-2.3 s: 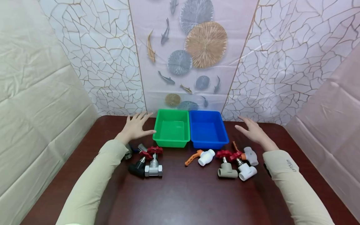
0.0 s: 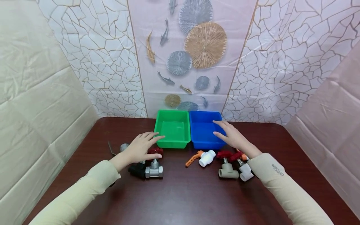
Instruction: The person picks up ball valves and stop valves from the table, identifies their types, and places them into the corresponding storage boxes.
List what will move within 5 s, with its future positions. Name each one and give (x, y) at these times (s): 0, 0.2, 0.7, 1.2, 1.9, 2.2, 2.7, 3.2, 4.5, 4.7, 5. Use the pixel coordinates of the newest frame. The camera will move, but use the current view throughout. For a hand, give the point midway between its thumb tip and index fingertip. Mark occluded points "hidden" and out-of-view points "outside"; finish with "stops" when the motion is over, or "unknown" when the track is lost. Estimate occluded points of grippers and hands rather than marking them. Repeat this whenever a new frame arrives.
silver metal stop valve with red handwheel: (155, 166) (155, 166) (155, 166) (155, 166) (155, 166) (155, 166) (156, 166) (156, 167) (162, 163) (163, 156) (166, 145)
left hand: (167, 145) (169, 151) (167, 162) (169, 167) (168, 167) (167, 167) (165, 170) (164, 170) (172, 166) (173, 157) (176, 147)
right hand: (216, 127) (213, 128) (208, 130) (199, 132) (190, 131) stops

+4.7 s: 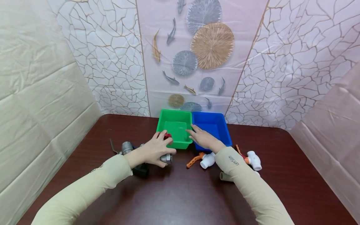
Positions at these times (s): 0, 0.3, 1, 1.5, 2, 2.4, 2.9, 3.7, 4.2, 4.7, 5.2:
silver metal stop valve with red handwheel: (165, 156) (169, 146) (174, 134) (182, 123) (183, 111) (184, 108) (184, 111) (182, 119) (183, 121) (183, 124) (180, 123)
left hand: (175, 158) (178, 147) (183, 133) (190, 121) (189, 110) (189, 107) (187, 112) (185, 118) (185, 119) (182, 119) (186, 122)

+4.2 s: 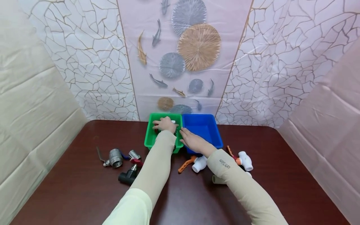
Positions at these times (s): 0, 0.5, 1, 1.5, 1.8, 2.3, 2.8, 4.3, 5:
left hand: (175, 122) (172, 122) (176, 125) (174, 123) (173, 122) (168, 124) (164, 125) (145, 139) (133, 143)

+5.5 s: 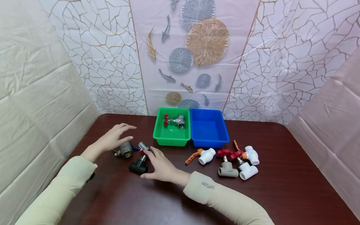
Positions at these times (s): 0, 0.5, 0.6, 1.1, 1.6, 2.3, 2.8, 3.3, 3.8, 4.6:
black stop valve with red handwheel: (140, 164) (140, 164) (140, 164) (134, 167) (134, 165) (136, 163) (147, 159) (155, 156) (162, 153) (167, 149)
left hand: (139, 133) (138, 133) (137, 132) (136, 130) (138, 130) (143, 129) (151, 129) (154, 127) stops
right hand: (147, 161) (139, 163) (139, 163) (139, 162) (140, 158) (144, 156) (152, 154) (160, 151) (166, 149) (172, 146)

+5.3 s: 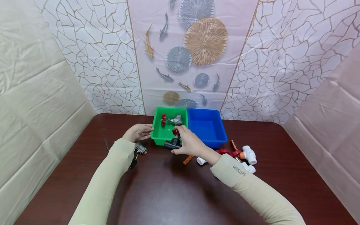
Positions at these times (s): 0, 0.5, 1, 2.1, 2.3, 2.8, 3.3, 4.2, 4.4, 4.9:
black stop valve with red handwheel: (174, 141) (175, 134) (173, 127) (170, 122) (170, 122) (169, 122) (167, 122) (165, 122) stops
right hand: (176, 139) (177, 131) (175, 125) (173, 120) (173, 119) (173, 119) (171, 120) stops

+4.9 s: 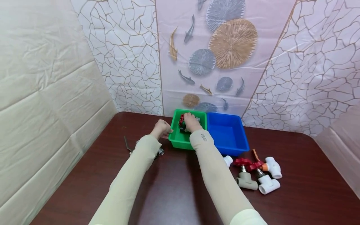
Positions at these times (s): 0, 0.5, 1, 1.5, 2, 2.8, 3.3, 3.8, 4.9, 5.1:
right hand: (188, 123) (188, 122) (190, 120) (194, 119) (197, 120) (201, 124) (210, 126) (217, 125) (247, 131) (251, 135)

